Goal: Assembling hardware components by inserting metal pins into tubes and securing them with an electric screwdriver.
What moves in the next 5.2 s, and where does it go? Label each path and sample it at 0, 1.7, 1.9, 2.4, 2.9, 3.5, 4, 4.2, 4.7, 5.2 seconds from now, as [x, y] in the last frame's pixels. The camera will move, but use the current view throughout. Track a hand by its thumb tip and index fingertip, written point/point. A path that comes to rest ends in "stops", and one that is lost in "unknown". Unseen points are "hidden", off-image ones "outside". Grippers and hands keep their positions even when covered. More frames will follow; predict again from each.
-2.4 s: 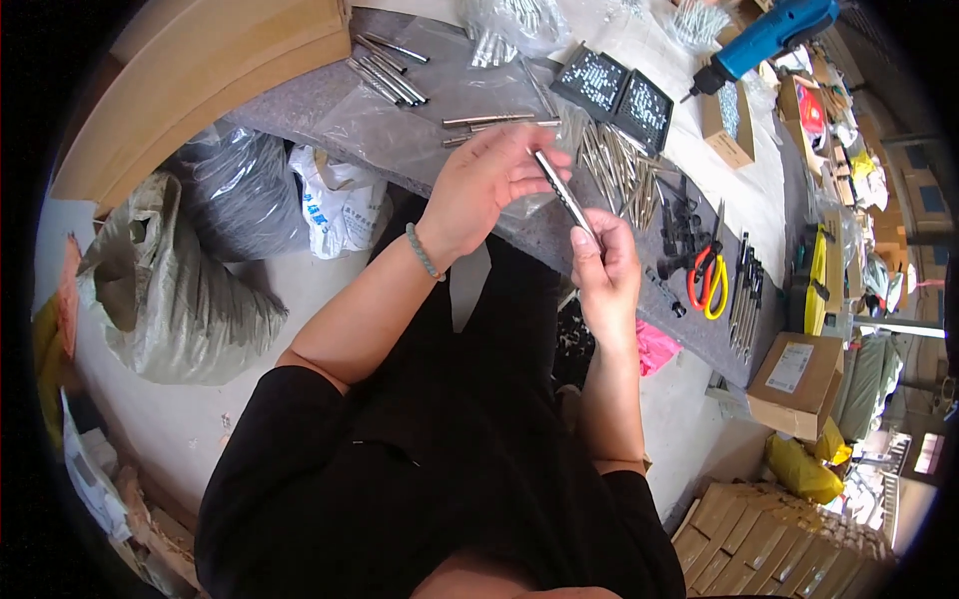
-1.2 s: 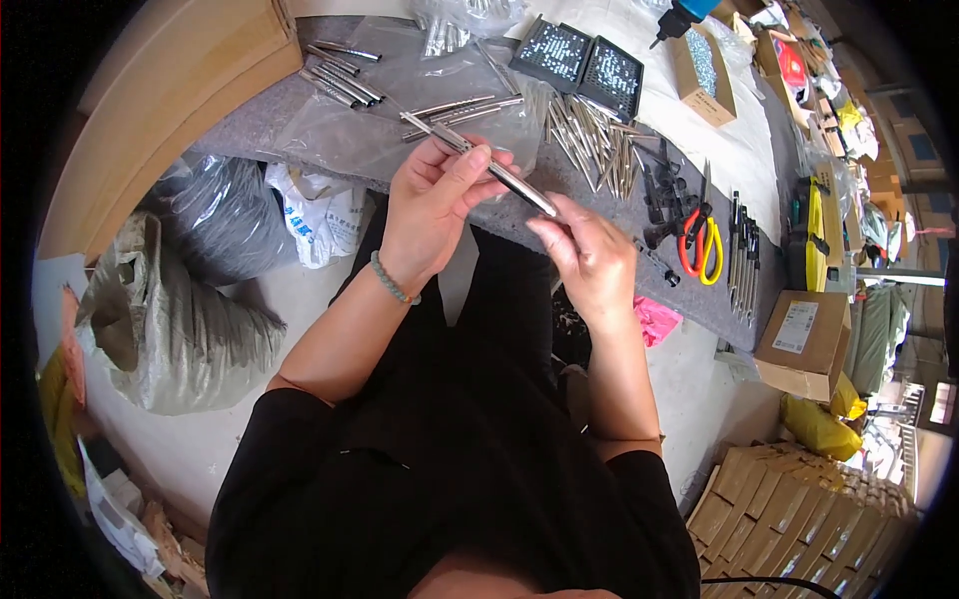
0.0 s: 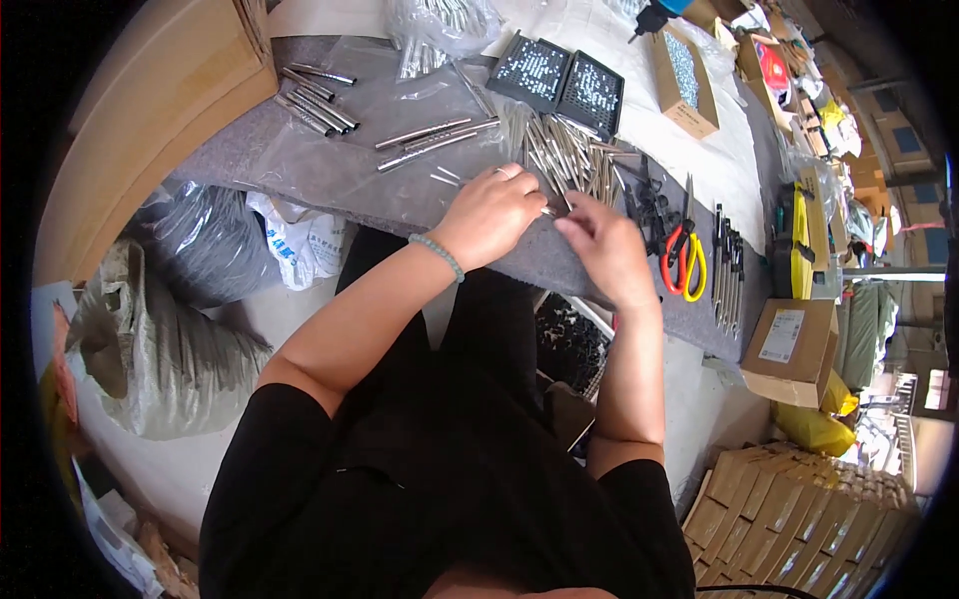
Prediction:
right hand: [562, 223]/[568, 206] [551, 224]/[559, 206] [551, 226]/[559, 208] [549, 222]/[557, 206] [547, 216]/[558, 202] [542, 215]/[551, 202] [548, 217]/[559, 200] [549, 214]/[558, 199] [546, 216]/[552, 199] [561, 214]/[562, 206]

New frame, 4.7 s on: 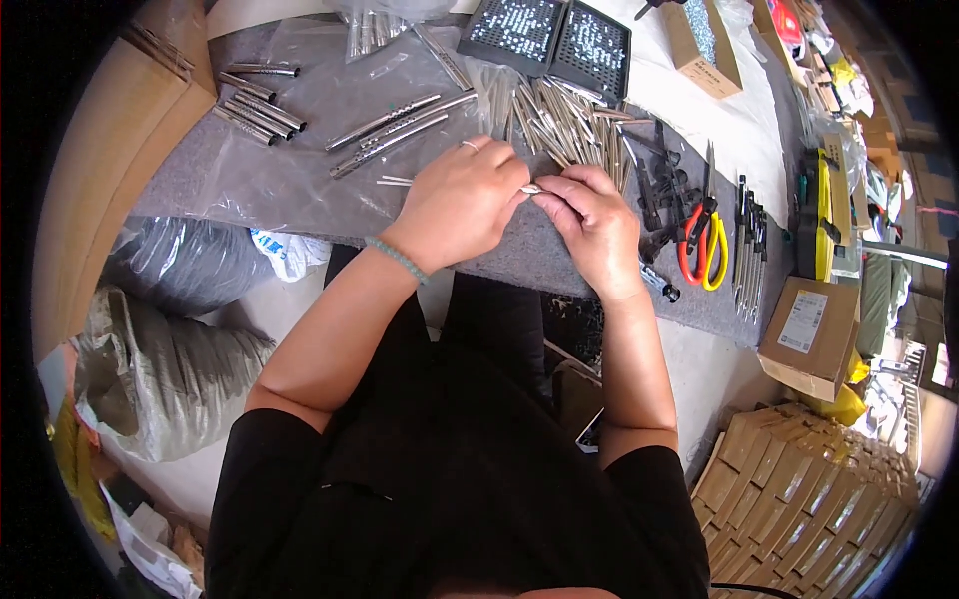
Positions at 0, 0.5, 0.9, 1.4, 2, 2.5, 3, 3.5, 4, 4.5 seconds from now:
bunch of metal tubes with pins: [529, 189] [529, 188] [530, 182] [538, 196] [544, 194] [547, 194] [548, 194] [548, 195] [548, 194] [550, 188]

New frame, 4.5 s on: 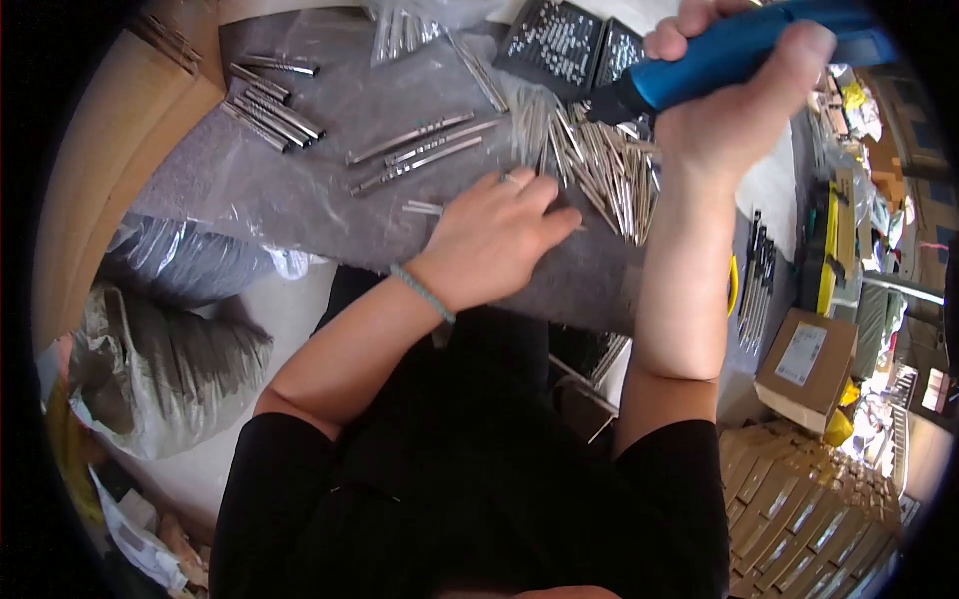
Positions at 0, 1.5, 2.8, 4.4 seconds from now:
blue electric screwdriver: [742, 52] [736, 180] [738, 172] [747, 152]
bunch of metal tubes with pins: [575, 228] [559, 227] [558, 226] [551, 220]
left hand: [538, 239]/[567, 220] [539, 236]/[543, 223] [540, 231]/[540, 228] [540, 229]/[552, 211]
right hand: [813, 40]/outside [774, 236]/[668, 130] [767, 234]/[664, 121] [841, 159]/[778, 94]

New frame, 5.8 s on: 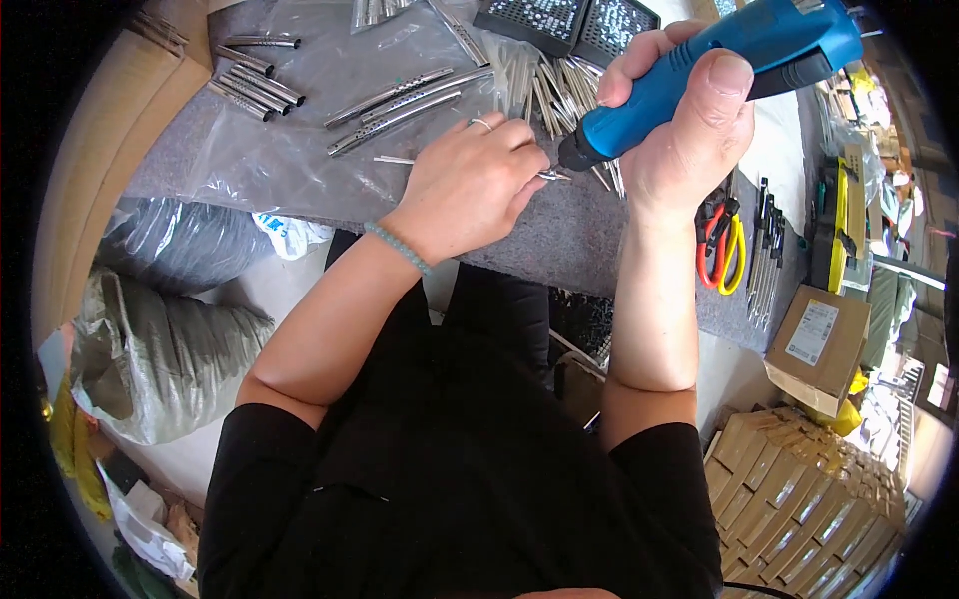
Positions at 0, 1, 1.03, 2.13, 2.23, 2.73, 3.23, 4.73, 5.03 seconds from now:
blue electric screwdriver: [712, 78] [725, 72] [725, 72] [727, 63] [726, 60] [726, 60] [746, 77] [763, 92] [753, 81]
right hand: [744, 78]/[662, 33] [798, 100]/outside [801, 103]/outside [816, 78]/[682, 17] [817, 76]/[684, 16] [819, 71]/[691, 12] [822, 93]/outside [824, 92]/[748, 18] [845, 72]/[749, 15]

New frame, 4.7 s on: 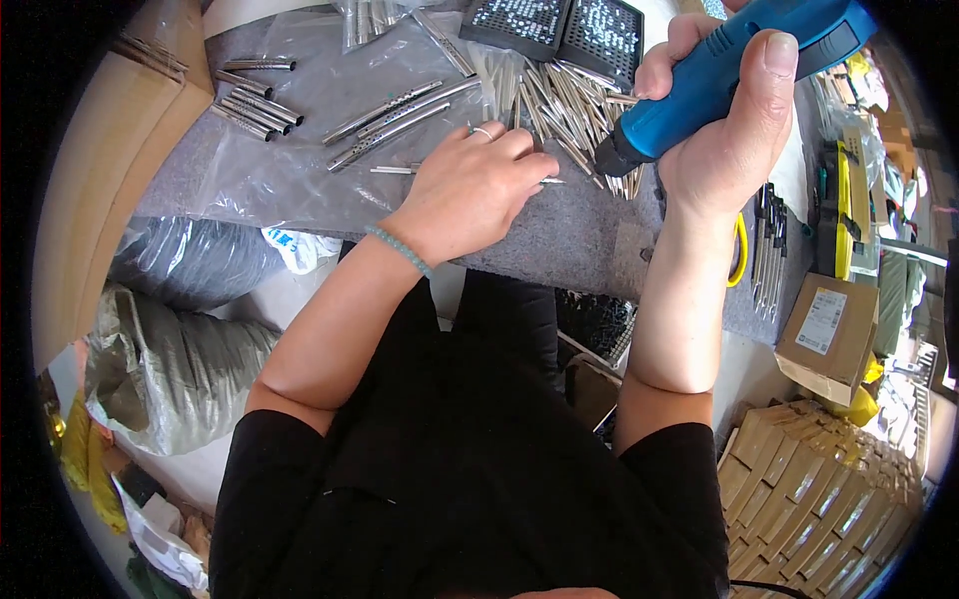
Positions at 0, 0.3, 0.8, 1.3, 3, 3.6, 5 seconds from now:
blue electric screwdriver: [734, 72] [726, 63] outside outside [716, 111] [704, 105] [696, 100]
left hand: [529, 190]/[545, 172] [526, 185]/[543, 169] [533, 194]/[544, 182] [525, 202]/[544, 185] [536, 194]/[540, 177] [534, 188]/[538, 179] [529, 191]/[524, 173]
right hand: [793, 62]/outside [815, 39]/outside unknown

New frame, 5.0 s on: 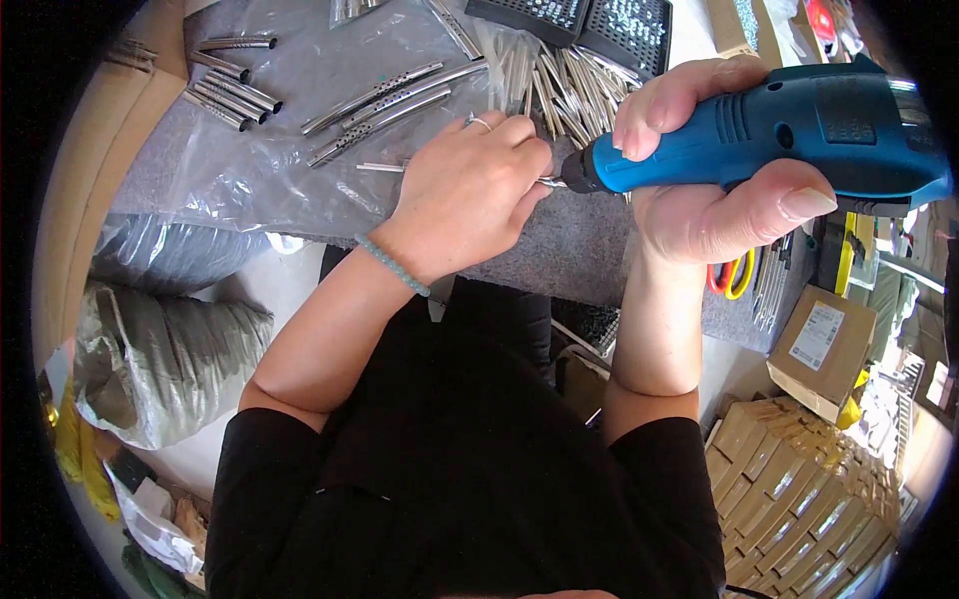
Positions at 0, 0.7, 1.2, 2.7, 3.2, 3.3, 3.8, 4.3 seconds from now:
blue electric screwdriver: [757, 138] [834, 116] [798, 2] [783, 24] [809, 113] [797, 117] [777, 120] [759, 104]
left hand: [536, 192]/[532, 173] [538, 193]/[537, 177] [538, 200]/[540, 182] [535, 147]/[526, 131] [545, 200]/[542, 180] [544, 196]/[542, 177] [537, 186]/[543, 167] [538, 179]/[540, 161]
right hand: [829, 275]/[724, 74] [899, 175]/[799, 43] unknown

